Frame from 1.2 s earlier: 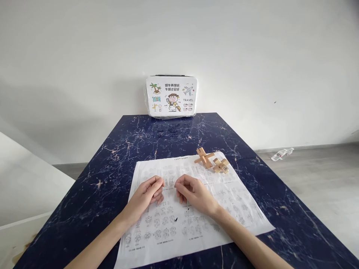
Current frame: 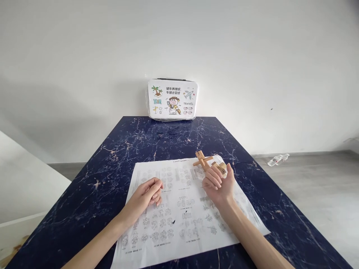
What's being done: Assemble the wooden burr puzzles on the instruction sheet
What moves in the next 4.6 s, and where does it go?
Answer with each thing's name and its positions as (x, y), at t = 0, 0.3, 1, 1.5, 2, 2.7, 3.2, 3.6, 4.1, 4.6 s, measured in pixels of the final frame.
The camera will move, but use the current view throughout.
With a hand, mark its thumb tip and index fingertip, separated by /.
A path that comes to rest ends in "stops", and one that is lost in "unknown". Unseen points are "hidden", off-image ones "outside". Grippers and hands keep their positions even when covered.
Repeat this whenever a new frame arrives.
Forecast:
light wooden notched block: hidden hidden (186, 189) (173, 206) (169, 198) (167, 198) (166, 198) (165, 201) (167, 203) (166, 196)
light wooden notched block: hidden hidden (186, 189) (173, 206) (169, 198) (167, 198) (166, 199) (166, 202) (168, 204) (164, 186)
light wooden notched block: (221, 169) (211, 174) (185, 189) (172, 206) (169, 197) (168, 197) (166, 197) (165, 199) (167, 202) (164, 190)
left hand: (163, 180)/(161, 193) (163, 180)/(161, 193) (170, 198)/(170, 190) (175, 222)/(181, 196) (176, 211)/(173, 189) (178, 213)/(170, 191) (178, 209)/(165, 194) (177, 216)/(164, 195) (179, 224)/(167, 191) (156, 183)/(173, 190)
right hand: (226, 162)/(223, 179) (222, 163)/(224, 177) (177, 195)/(192, 211) (169, 218)/(183, 223) (171, 209)/(181, 215) (173, 207)/(177, 214) (172, 205)/(177, 215) (171, 212)/(173, 217) (172, 208)/(177, 214) (169, 206)/(175, 199)

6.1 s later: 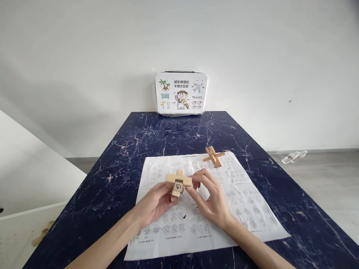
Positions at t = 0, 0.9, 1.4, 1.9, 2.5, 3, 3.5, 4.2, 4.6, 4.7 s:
light wooden notched block: (178, 187) (183, 181) (177, 183) (181, 182) (173, 190) (179, 195) (175, 184) (154, 177) (143, 173) (143, 173)
light wooden notched block: (179, 177) (182, 179) (180, 190) (177, 203) (177, 203) (184, 189) hidden hidden (147, 168) (147, 168)
light wooden notched block: (179, 180) (181, 177) (183, 188) (189, 179) (194, 171) (181, 182) hidden hidden (144, 163) (144, 163)
left hand: (178, 180)/(182, 186) (175, 180)/(177, 176) (175, 180)/(178, 179) (171, 176)/(174, 178) (168, 177)/(171, 183) (177, 188)/(178, 180) (177, 187)/(178, 184) (158, 170)/(156, 157) (170, 183)/(174, 178) (172, 187)/(178, 183)
right hand: (189, 186)/(187, 183) (192, 178)/(189, 171) (184, 192)/(178, 186) (183, 201)/(173, 198) (198, 175)/(190, 165) (189, 181)/(182, 176) (189, 180)/(186, 177) (189, 181)/(186, 181) (201, 166)/(205, 160) (204, 164)/(210, 158)

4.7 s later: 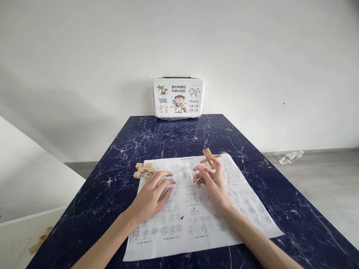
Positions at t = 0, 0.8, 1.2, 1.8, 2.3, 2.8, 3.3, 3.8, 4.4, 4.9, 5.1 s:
brown wooden slotted slat: (209, 157) (189, 166) (176, 193) (173, 188) (174, 190) (175, 188) (175, 188) (175, 189) (176, 189) (191, 169) (186, 176)
brown wooden slotted slat: (211, 158) (189, 165) (177, 191) (174, 186) (174, 188) (175, 185) (175, 185) (176, 188) (176, 187) (171, 180) (170, 180)
brown wooden slotted slat: (211, 158) (190, 166) (177, 194) (174, 190) (175, 192) (176, 191) (175, 192) (176, 193) (177, 195) (172, 188) (171, 187)
left hand: (171, 189)/(176, 186) (174, 192)/(176, 178) (182, 219)/(180, 178) (179, 212)/(177, 174) (182, 210)/(177, 175) (183, 208)/(178, 174) (181, 211)/(177, 177) (183, 213)/(178, 178) (181, 213)/(178, 179) (180, 203)/(171, 172) (178, 201)/(169, 171)
right hand: (200, 166)/(206, 160) (198, 172)/(194, 179) (188, 189)/(193, 202) (185, 187)/(183, 186) (182, 186)/(182, 188) (181, 189)/(180, 186) (182, 189)/(180, 185) (182, 189)/(181, 185) (183, 188)/(182, 185) (198, 170)/(196, 168) (193, 176)/(191, 174)

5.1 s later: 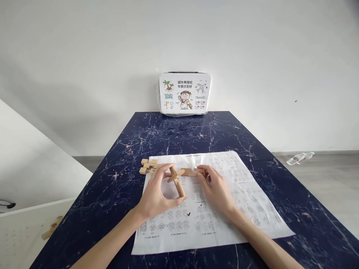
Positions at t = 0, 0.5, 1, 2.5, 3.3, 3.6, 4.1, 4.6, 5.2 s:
brown wooden slotted slat: (192, 173) (193, 175) (193, 175) (190, 174) (178, 177) (172, 179) hidden hidden (150, 180)
brown wooden slotted slat: (176, 176) (178, 180) (179, 179) (190, 183) hidden hidden hidden hidden (144, 185)
brown wooden slotted slat: (177, 182) (179, 184) (178, 186) (184, 193) (190, 206) (184, 202) (175, 197) (153, 206) (147, 201)
left hand: (184, 197)/(175, 166) (186, 201)/(179, 169) (181, 184)/(180, 173) (186, 196)/(186, 188) (195, 213)/(200, 195) (186, 203)/(192, 198) (185, 196)/(183, 183) (164, 203)/(164, 182) (140, 182)/(138, 169)
right hand: (199, 173)/(197, 170) (184, 196)/(183, 196) (186, 190)/(184, 197) (198, 173)/(192, 171) (196, 175)/(189, 173) (196, 175)/(192, 171) (195, 177)/(191, 173) stops

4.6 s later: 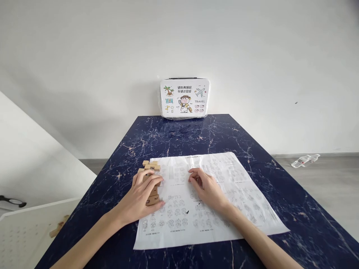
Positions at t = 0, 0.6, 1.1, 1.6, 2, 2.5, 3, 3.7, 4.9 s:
brown wooden slotted slat: (151, 199) (146, 194) stops
left hand: (164, 202)/(164, 182) (141, 182)/(140, 169) (142, 174)/(142, 163) (155, 177)/(159, 168) (192, 197)/(196, 179) (190, 200)/(195, 178) (189, 198)/(195, 179) (161, 169)/(154, 156) (158, 165)/(160, 161)
right hand: (192, 178)/(188, 175) (192, 179)/(188, 176) (192, 179)/(188, 176) (192, 179)/(188, 176) (193, 180)/(186, 180) (193, 181)/(185, 181) (193, 181)/(187, 182) stops

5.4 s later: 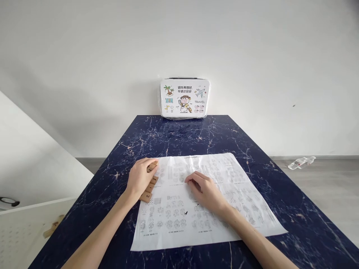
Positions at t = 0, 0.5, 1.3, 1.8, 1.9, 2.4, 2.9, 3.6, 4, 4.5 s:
light wooden notched block: hidden hidden (178, 177) (172, 176) (173, 175) (179, 175) (185, 173) (186, 174) (187, 176) (188, 179)
light wooden notched block: (151, 167) (163, 169) (186, 179) (184, 175) stops
light wooden notched block: hidden hidden (191, 179) (196, 170) (197, 165) (200, 163) (194, 166) (184, 183) (190, 172) (195, 167)
left hand: (158, 164)/(159, 162) (171, 166)/(173, 164) (185, 190)/(181, 170) (169, 164)/(178, 182) (173, 166)/(182, 183) (187, 180)/(191, 176) (186, 178)/(192, 175) (189, 183)/(185, 168) (179, 170)/(180, 188) (189, 181)/(192, 193)
right hand: (191, 181)/(185, 184) (192, 178)/(187, 181) (189, 190)/(185, 170) (194, 175)/(193, 162) (199, 168)/(194, 160) (203, 165)/(194, 166) (201, 167)/(190, 163) (192, 181)/(183, 186) (197, 173)/(193, 184) (199, 171)/(191, 168)

